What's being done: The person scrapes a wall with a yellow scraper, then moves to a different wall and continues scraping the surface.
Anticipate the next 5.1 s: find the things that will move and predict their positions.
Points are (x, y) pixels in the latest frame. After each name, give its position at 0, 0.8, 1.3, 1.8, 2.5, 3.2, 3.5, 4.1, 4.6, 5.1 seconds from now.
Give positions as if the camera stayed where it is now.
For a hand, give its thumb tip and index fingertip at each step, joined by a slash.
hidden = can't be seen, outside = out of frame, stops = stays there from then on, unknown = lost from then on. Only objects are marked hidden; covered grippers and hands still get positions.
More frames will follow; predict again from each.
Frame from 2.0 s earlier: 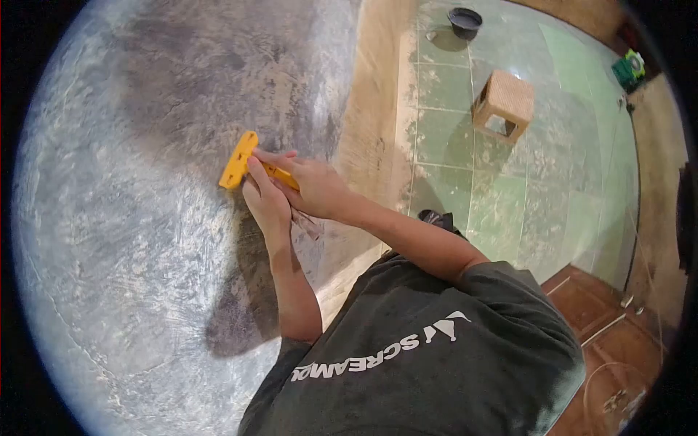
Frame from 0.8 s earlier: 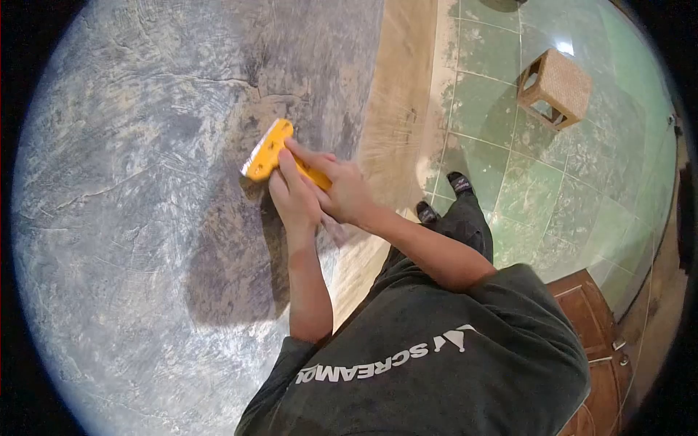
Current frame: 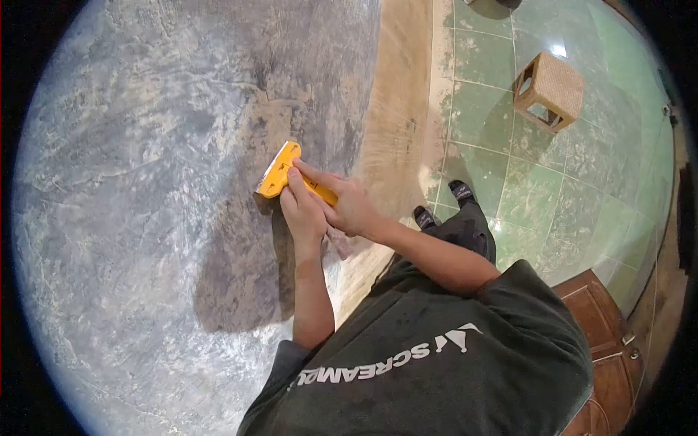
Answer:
yellow scraper: (290, 175) (292, 150) (295, 168) (289, 170) (289, 173) (292, 197) (291, 194) (280, 180) (288, 172) (295, 173)
folded piece of sandpaper: (338, 243) (342, 219) (351, 232) (344, 235) (341, 240) (345, 258) (342, 255) (334, 244) (346, 233) (355, 230)
left hand: (292, 169)/(313, 169) (295, 158)/(305, 159) (292, 162)/(307, 160) (284, 164)/(306, 159) (285, 169)/(298, 163) (286, 191)/(299, 182) (282, 190)/(294, 180) (269, 178)/(281, 172) (278, 161)/(290, 153) (290, 164)/(299, 156)
right hand: (310, 198)/(302, 162) (311, 177)/(306, 145) (313, 188)/(304, 156) (307, 188)/(298, 155) (306, 193)/(300, 162) (306, 212)/(297, 182) (307, 213)/(298, 181) (298, 193)/(289, 164) (303, 184)/(294, 158) (311, 186)/(301, 164)

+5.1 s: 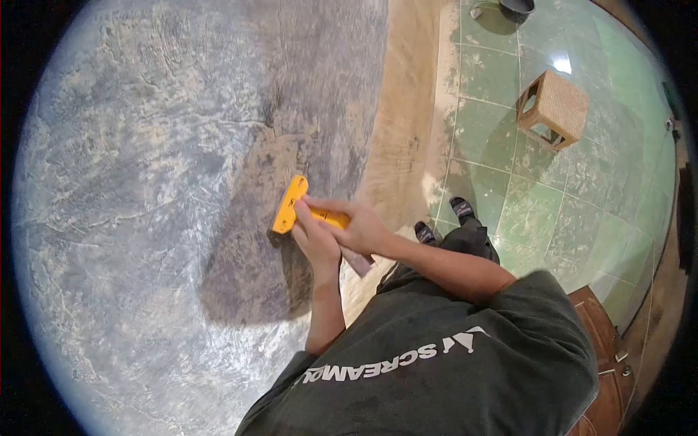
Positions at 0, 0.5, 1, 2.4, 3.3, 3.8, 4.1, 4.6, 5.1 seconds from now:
yellow scraper: (301, 207) (287, 195) (287, 180) (302, 178) (303, 192) (303, 210) (307, 195) (307, 183) (303, 172)
folded piece of sandpaper: (357, 262) (343, 253) (344, 237) (354, 236) (356, 247) (353, 263) (355, 251) (349, 243) (343, 239)
left hand: (297, 199)/(305, 188) (281, 191)/(295, 181) (281, 176)/(300, 169) (298, 176)/(320, 178) (297, 185)/(322, 190) (293, 201)/(320, 205) (304, 188)/(326, 191) (300, 176)/(323, 181) (296, 165)/(320, 171)
right hand: (316, 222)/(307, 199) (303, 214)/(296, 186) (305, 201)/(299, 176) (318, 196)/(313, 174) (318, 207)/(314, 186) (315, 224)/(311, 203) (322, 209)/(320, 190) (318, 199)/(317, 181) (314, 189)/(314, 168)

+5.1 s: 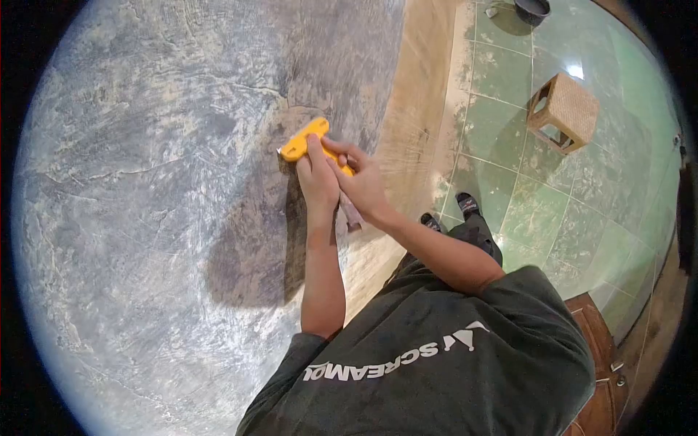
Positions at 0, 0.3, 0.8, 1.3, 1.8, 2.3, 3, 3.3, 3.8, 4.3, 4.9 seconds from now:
yellow scraper: (314, 145) (316, 172) (313, 162) (339, 184) (343, 206) (353, 209) (362, 203) (364, 215) (351, 244) (357, 231) (351, 231)
folded piece of sandpaper: (350, 215) (354, 235) (350, 230) (368, 240) (366, 254) (368, 268) (379, 258) (384, 263) (372, 292) (376, 278) (369, 281)
left hand: (308, 136)/(331, 145) (304, 176)/(326, 178) (309, 173)/(337, 182) (334, 183)/(360, 198) (343, 201)/(352, 205) (355, 215)/(363, 220) (363, 205)/(368, 211) (369, 216)/(375, 222) (350, 252)/(351, 248) (345, 241)/(357, 246) (338, 238)/(348, 233)
right hand: (325, 162)/(325, 141) (325, 184)/(323, 168) (325, 186)/(328, 170) (348, 196)/(349, 185) (355, 222)/(354, 202) (361, 231)/(363, 207) (370, 218)/(373, 198) (370, 230)/(369, 213) (362, 255)/(361, 235) (365, 244)/(364, 226) (361, 246)/(362, 230)

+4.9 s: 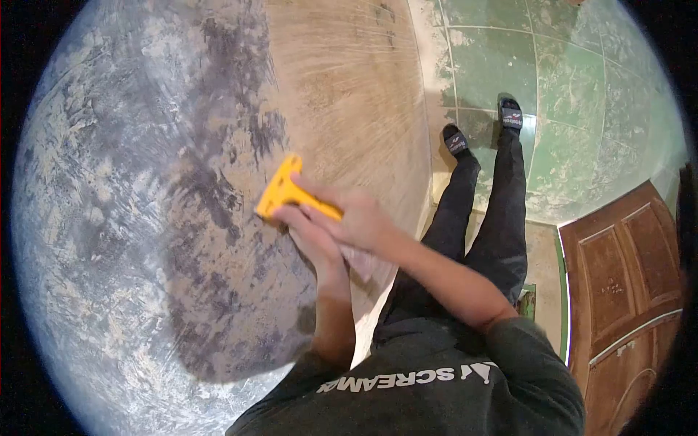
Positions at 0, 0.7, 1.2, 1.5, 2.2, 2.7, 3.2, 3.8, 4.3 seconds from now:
yellow scraper: (291, 192) (294, 177) (303, 205) (307, 235) (313, 248) (312, 234) (327, 263) (304, 215) (310, 250)
folded piece of sandpaper: (360, 262) (366, 243) (367, 274) (375, 292) (374, 307) (372, 291) (389, 309) (373, 278) (376, 300)
left hand: (273, 214)/(301, 191) (277, 196)/(302, 178) (280, 223)/(306, 199) (287, 251)/(309, 222) (293, 270)/(324, 248) (297, 259)/(318, 237) (315, 275)/(335, 253) (290, 234)/(312, 209) (290, 269)/(320, 242)
right hand: (312, 215)/(304, 183) (312, 204)/(303, 174) (316, 227)/(307, 193) (325, 252)/(316, 222) (331, 267)/(323, 242) (328, 255)/(323, 230) (342, 280)/(334, 256) (322, 233)/(315, 209) (325, 266)/(317, 240)

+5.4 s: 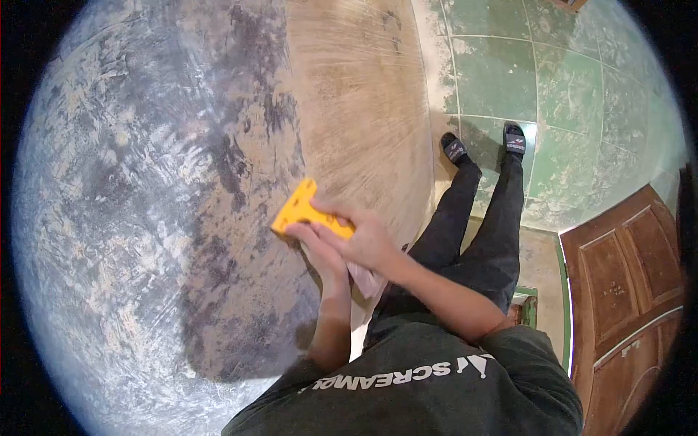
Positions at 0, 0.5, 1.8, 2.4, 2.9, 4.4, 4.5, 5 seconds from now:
yellow scraper: (306, 213) (306, 230) (298, 218) (305, 208) (299, 229) (287, 231) (285, 245) (287, 236)
folded piece of sandpaper: (363, 279) (363, 295) (360, 276) (368, 259) (356, 286) (351, 289) (348, 304) (349, 291)
left hand: (285, 228)/(318, 208) (280, 243)/(316, 224) (276, 234)/(312, 211) (287, 220)/(326, 209) (275, 242)/(318, 222) (266, 244)/(311, 222) (263, 255)/(310, 230) (262, 250)/(306, 225)
right hand: (320, 231)/(319, 206) (317, 248)/(315, 222) (314, 234)/(312, 207) (318, 223)/(319, 195) (311, 246)/(310, 220) (300, 246)/(302, 223) (297, 262)/(300, 239) (298, 251)/(304, 227)

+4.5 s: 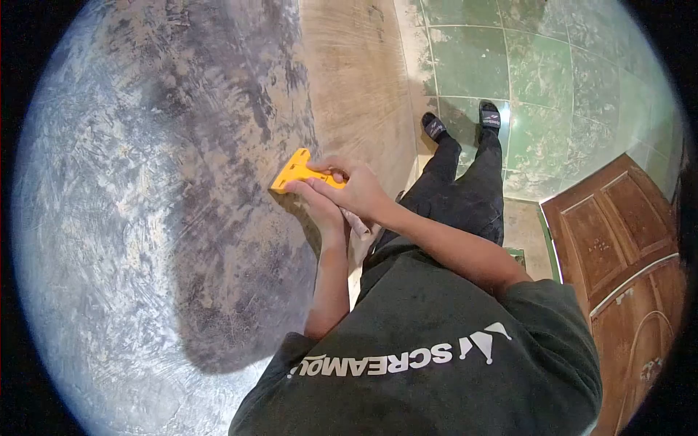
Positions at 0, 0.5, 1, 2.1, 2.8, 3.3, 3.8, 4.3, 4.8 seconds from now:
yellow scraper: (302, 172) (303, 167) (312, 170) (316, 153) (319, 136) (322, 93) (308, 162) (316, 145) (304, 209)
folded piece of sandpaper: (357, 223) (356, 215) (358, 218) (370, 206) (368, 185) (351, 137) (361, 216) (370, 190) (357, 257)
left hand: (284, 179)/(322, 163) (282, 178)/(317, 162) (291, 181)/(324, 169) (298, 164)/(334, 153) (300, 144)/(336, 135) (312, 99)/(340, 112) (291, 172)/(319, 159) (295, 157)/(334, 143) (285, 226)/(317, 205)
right hand: (314, 183)/(314, 169) (314, 176)/(317, 161) (322, 178)/(325, 164) (327, 163)/(329, 148) (330, 142)/(333, 129) (328, 97)/(334, 91) (318, 170)/(318, 156) (326, 155)/(329, 138) (314, 223)/(311, 203)

